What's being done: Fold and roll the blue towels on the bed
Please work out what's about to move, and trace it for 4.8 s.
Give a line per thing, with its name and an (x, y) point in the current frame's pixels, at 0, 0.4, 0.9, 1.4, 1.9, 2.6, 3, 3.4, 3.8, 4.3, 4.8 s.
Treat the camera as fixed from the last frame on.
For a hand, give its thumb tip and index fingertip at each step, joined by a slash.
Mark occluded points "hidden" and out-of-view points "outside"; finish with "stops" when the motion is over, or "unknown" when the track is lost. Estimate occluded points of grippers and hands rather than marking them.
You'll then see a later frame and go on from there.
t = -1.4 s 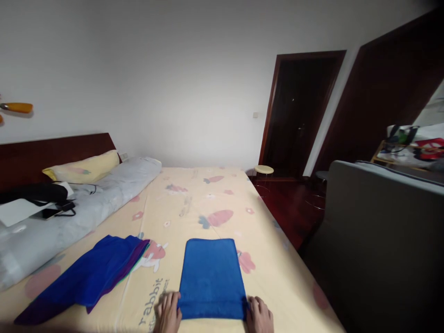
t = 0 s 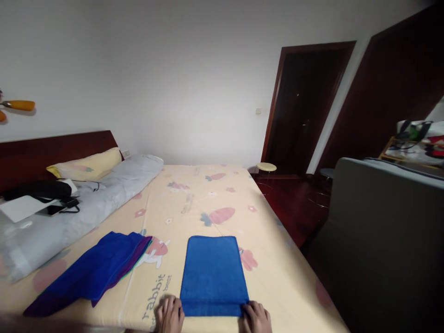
left hand: (177, 308)/(182, 306) (176, 321)/(187, 308) (175, 313)/(184, 307) (174, 311)/(181, 307) (176, 296)/(183, 289) (179, 309)/(188, 295) (176, 306)/(189, 295) (175, 311)/(181, 310) (176, 298)/(180, 286) (198, 312)/(206, 296) (178, 312)/(186, 296)
right hand: (244, 315)/(241, 308) (250, 321)/(245, 307) (252, 314)/(246, 306) (250, 308)/(246, 301) (251, 293)/(248, 294) (248, 310)/(239, 297) (248, 303)/(241, 295) (246, 306)/(245, 304) (247, 297)/(245, 292) (222, 315)/(214, 299) (250, 314)/(240, 298)

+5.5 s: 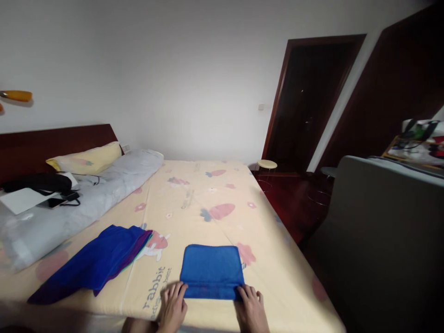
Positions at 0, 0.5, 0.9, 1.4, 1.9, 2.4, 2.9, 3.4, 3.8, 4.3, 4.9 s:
medium blue towel: (212, 272) (211, 281) (211, 278) (211, 278) (211, 278) (212, 290) (211, 285) (211, 286) (212, 277) (215, 287) (230, 278)
left hand: (177, 302)/(187, 285) (178, 293)/(183, 293) (192, 289)/(198, 279) (186, 302)/(195, 286) (179, 300)/(190, 284) (179, 296)/(186, 289) (199, 297)/(207, 284) (182, 299)/(190, 280) (181, 287)/(190, 273) unknown
right hand: (242, 301)/(235, 288) (244, 293)/(241, 288) (232, 292)/(224, 282) (237, 304)/(227, 287) (244, 298)/(235, 285) (242, 294)/(238, 288) (222, 300)/(214, 285) (244, 297)/(236, 283) (240, 280)/(235, 270) (222, 282)/(214, 270) (244, 260)/(234, 250)

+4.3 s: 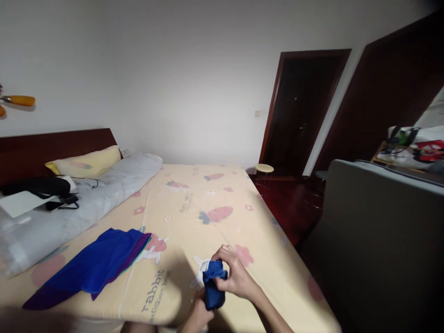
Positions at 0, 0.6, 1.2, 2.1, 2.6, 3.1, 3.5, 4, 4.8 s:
medium blue towel: (214, 284) (228, 278) (275, 228) (285, 255) (291, 269) stops
royal blue towel: (94, 264) (94, 264) (94, 264) (94, 264) (95, 259) (96, 260) (166, 267) (209, 274) (203, 278)
right hand: (220, 279)/(213, 267) (242, 258)/(232, 248) (290, 243)/(282, 241) unknown

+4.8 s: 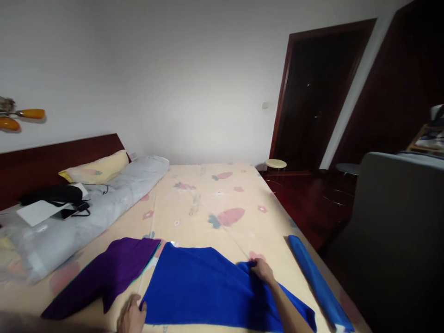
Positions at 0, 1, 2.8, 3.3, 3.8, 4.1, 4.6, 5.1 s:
royal blue towel: (216, 290) (226, 275) (223, 285) (224, 284) (225, 284) (224, 283) (225, 282) (223, 268)
left hand: (141, 300)/(142, 297) (169, 247)/(171, 244) (146, 303)/(145, 293) (212, 310)/(216, 285) (177, 307)/(174, 285) (222, 294)/(226, 274) (165, 296)/(165, 279) (208, 260)/(207, 249)
right hand: (254, 268)/(253, 264) (279, 245)/(279, 240) unknown

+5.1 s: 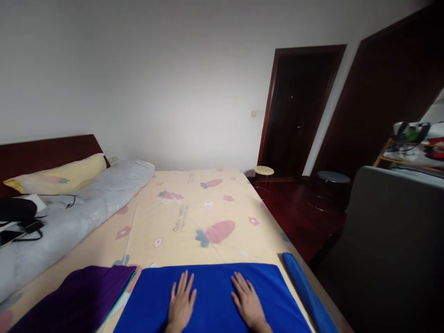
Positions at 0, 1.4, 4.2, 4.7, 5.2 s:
royal blue towel: (212, 302) (211, 296) (211, 319) (208, 313) (207, 299)
left hand: (193, 290)/(193, 273) (157, 275)/(146, 267) unknown
right hand: (231, 292)/(230, 276) (263, 273)/(271, 261) outside (204, 322)/(203, 305) (205, 284)/(206, 271)

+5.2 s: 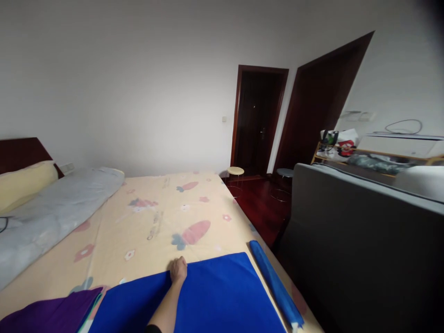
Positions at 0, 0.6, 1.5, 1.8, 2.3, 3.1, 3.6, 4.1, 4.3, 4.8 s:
royal blue towel: (184, 301) (194, 274) (172, 275) (172, 271) (168, 270) (172, 256) (171, 234) (183, 305) (184, 315) (186, 330)
left hand: (190, 263)/(186, 263) (145, 226)/(145, 222) (107, 240)/(108, 227) (110, 238)/(111, 232) (112, 245)/(111, 235) (125, 231)/(122, 232) (123, 238)/(128, 235) outside outside outside
right hand: (181, 285)/(181, 273) (238, 256)/(239, 246) (219, 213)/(218, 209) (216, 209)/(216, 209) (210, 216)/(210, 210) (207, 207)/(210, 210) (209, 217)/(207, 216) unknown

